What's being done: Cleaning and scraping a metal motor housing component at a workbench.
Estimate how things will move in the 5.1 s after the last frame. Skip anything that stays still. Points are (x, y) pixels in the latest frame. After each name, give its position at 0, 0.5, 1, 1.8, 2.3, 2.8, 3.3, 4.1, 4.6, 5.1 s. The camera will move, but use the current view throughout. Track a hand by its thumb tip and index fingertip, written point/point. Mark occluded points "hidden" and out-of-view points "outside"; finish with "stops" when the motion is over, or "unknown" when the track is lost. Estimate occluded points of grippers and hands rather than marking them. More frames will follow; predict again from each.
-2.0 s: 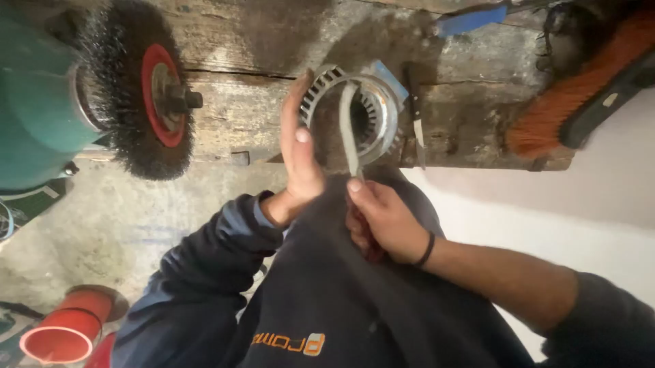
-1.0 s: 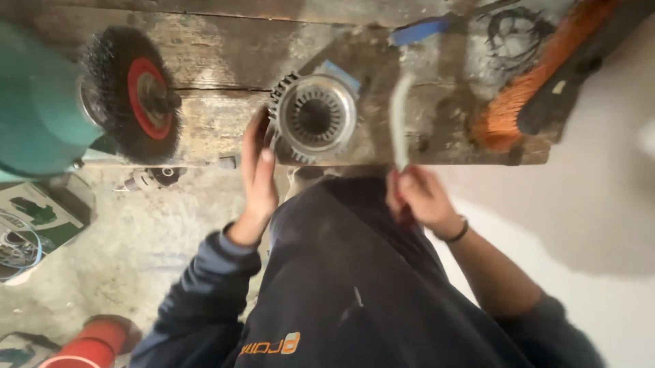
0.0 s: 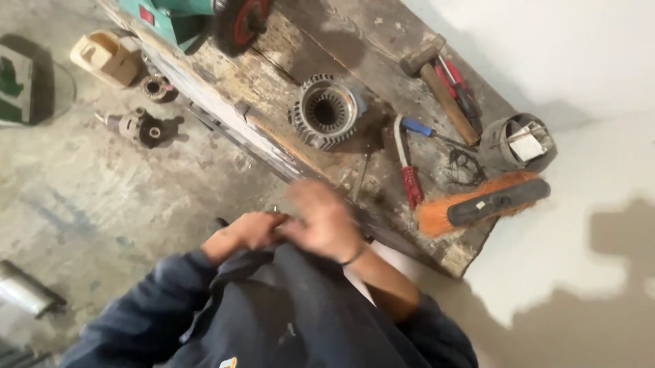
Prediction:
finned metal motor housing: (326, 110) (326, 110) (326, 110) (326, 110) (330, 137) (338, 148) (339, 156) (335, 147) (326, 139) (338, 141)
red-handled wire brush: (405, 164) (405, 164) (405, 164) (405, 164) (433, 178) (447, 108) (365, 39) (356, 92) (333, 130) (321, 143)
left hand: (285, 236)/(289, 220) (236, 199)/(244, 200) (199, 164)/(205, 159) (301, 190)/(295, 106) (306, 179)/(289, 106) (337, 195)/(298, 143) (303, 204)/(337, 139) (300, 203)/(321, 132) (303, 201)/(308, 126) (319, 197)/(311, 133)
right hand: (283, 225)/(286, 192) (90, 265)/(46, 261) (131, 277)/(114, 241) (391, 207)/(407, 192) (396, 208)/(415, 194) (413, 198)/(420, 183) (377, 199)/(390, 204) (355, 208)/(374, 225) (337, 212)/(336, 227) (307, 205)/(296, 219)

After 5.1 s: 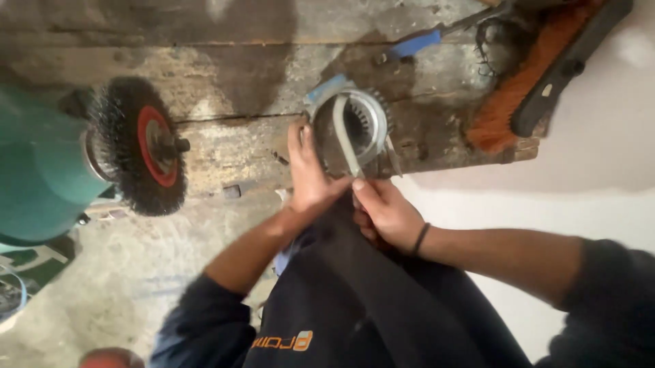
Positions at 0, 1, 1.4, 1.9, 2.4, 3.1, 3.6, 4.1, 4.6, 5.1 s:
finned metal motor housing: (349, 127) (337, 124) (330, 129) (341, 126) (327, 123) (332, 135) (334, 139) (330, 138) (328, 128) (332, 123)
red-handled wire brush: (356, 172) (398, 140) (374, 138) (402, 139) (347, 159) (347, 175) (380, 154) (393, 152) (360, 161) (336, 174)
left hand: (357, 170)/(304, 128) (338, 192)/(281, 139) (281, 103)/(302, 87) (272, 130)/(288, 106) (275, 131)/(286, 108) (290, 144)/(293, 112) (293, 150)/(293, 113) (288, 146)/(293, 111) (284, 146)/(285, 109) (290, 148)/(284, 112)
right hand: (356, 190)/(356, 207) (409, 151)/(425, 159) (377, 148)/(402, 154) (409, 151)/(425, 154) (349, 173)/(363, 192) (349, 187)/(361, 204) (386, 168)/(407, 160) (397, 167)/(418, 169) (360, 170)/(368, 189) (329, 186)/(336, 211)

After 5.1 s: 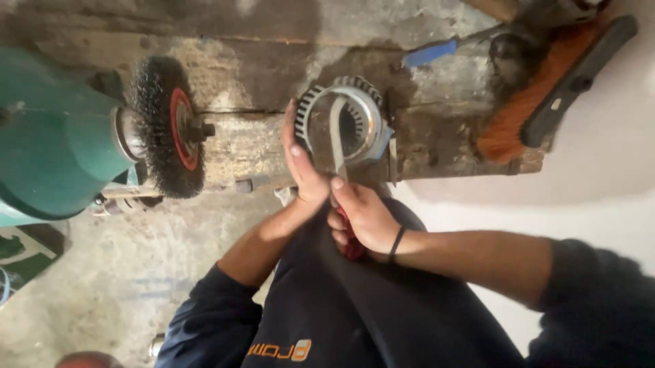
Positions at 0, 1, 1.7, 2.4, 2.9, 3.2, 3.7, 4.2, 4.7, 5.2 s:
finned metal motor housing: (341, 123) (326, 123) (312, 144) (330, 133) (325, 122) (326, 136) (325, 134) (308, 130) (314, 132) (314, 127)
red-handled wire brush: (341, 176) (339, 172) (349, 183) (370, 158) (345, 163) (371, 160) (326, 177) (411, 165) (357, 154) (373, 144)
left hand: (295, 146)/(291, 107) (271, 135)/(279, 94) (256, 137)/(284, 108) (283, 117)/(305, 99) (259, 118)/(292, 99) (254, 118)/(281, 107) (274, 90)/(305, 88) (251, 126)/(267, 101) (262, 110)/(286, 98) (262, 104)/(285, 97)
right hand: (333, 187)/(338, 213) (346, 177)/(350, 200) (352, 192)/(368, 206) (375, 173)/(403, 184) (349, 168)/(356, 200) (377, 167)/(407, 187) (323, 185)/(327, 219) (423, 194)/(421, 183) (368, 166)/(381, 161) (382, 154)/(388, 152)

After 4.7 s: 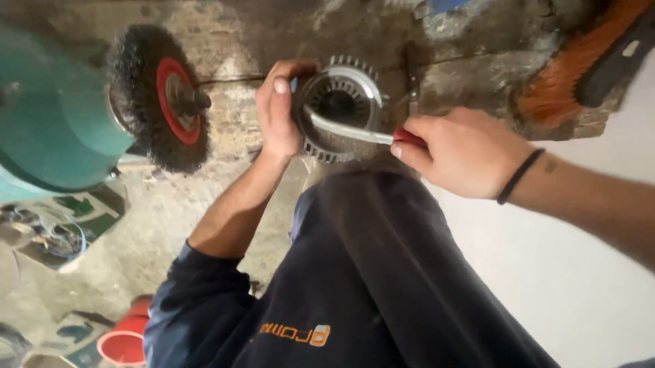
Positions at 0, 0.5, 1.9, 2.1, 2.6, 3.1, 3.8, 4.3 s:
finned metal motor housing: (340, 108) (342, 101) (353, 81) (354, 86) (335, 94) (349, 83) (360, 106) (380, 102)
red-handled wire brush: (387, 138) (410, 125) (394, 129) (372, 128) (390, 142) (339, 132) (351, 163) (497, 148)
left hand: (279, 82)/(311, 66) (280, 74)/(311, 63) (281, 63)/(311, 47) (280, 70)/(310, 53) (260, 131)/(275, 110) (294, 80)/(315, 41) (294, 97)/(325, 58) (292, 178)/(313, 157)
right hand: (397, 154)/(416, 148) (417, 140)/(426, 137) (417, 148)/(419, 159) (393, 144)/(406, 158) (413, 162)/(417, 166) (343, 154)/(343, 169) (351, 171)/(350, 189) (482, 152)/(448, 156)

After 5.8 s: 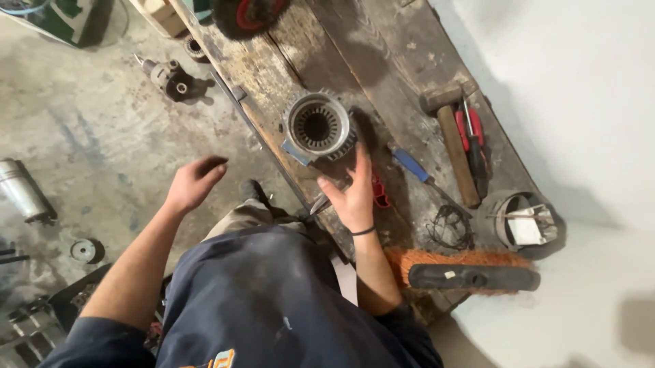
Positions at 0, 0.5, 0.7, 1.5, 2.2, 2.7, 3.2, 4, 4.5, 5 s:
finned metal motor housing: (319, 128) (316, 130) (313, 141) (361, 179) (367, 202) (338, 212) (328, 218) (312, 200) (323, 207) (324, 188)
left hand: (224, 171)/(224, 162) (281, 137)/(289, 83) (285, 156)/(310, 92) (372, 170)/(396, 140) (359, 163)/(372, 148) (312, 177)/(362, 160) (294, 199)/(356, 168) (313, 124)/(357, 158) (322, 135)/(360, 171) (309, 128)/(338, 146)
right hand: (323, 179)/(357, 144) (304, 168)/(362, 124) (305, 180)/(359, 126) (389, 192)/(366, 166) (399, 221)/(408, 179) (329, 264)/(388, 192) (385, 204)/(368, 186) (286, 256)/(352, 200) (301, 265)/(371, 208) (339, 232)/(371, 181)

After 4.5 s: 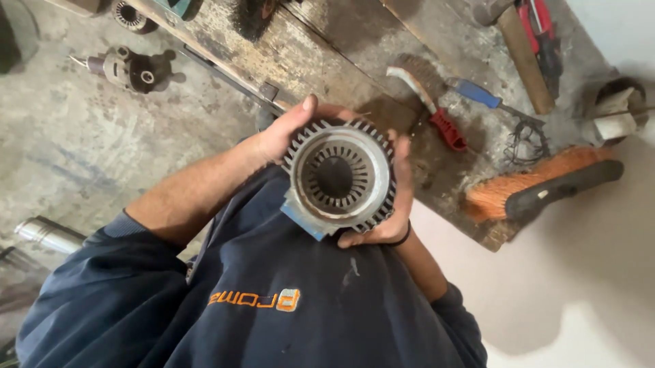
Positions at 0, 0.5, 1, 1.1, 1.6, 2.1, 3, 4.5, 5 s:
finned metal motor housing: (338, 178) (332, 156) (364, 125) (365, 125) (370, 123) (355, 93) (367, 103) (373, 96) (370, 99)
red-handled wire brush: (432, 107) (432, 107) (432, 107) (432, 107) (432, 107) (440, 99) (384, 159) (397, 162) (346, 161)
left hand: (309, 99)/(364, 124) (291, 95)/(329, 105) (321, 85)/(348, 71) (322, 87)/(348, 72) (327, 86)/(352, 71) (304, 45)/(339, 41) (325, 47)/(358, 48) (317, 73)/(333, 53) (321, 56)/(357, 51)
right hand: (337, 246)/(393, 163) (363, 197)/(378, 130) (420, 155)/(409, 105) (413, 157)/(408, 104) (425, 152)/(420, 109) (440, 114)/(455, 103) (391, 169)/(392, 179) (405, 177)/(398, 182) (352, 177)/(336, 191)

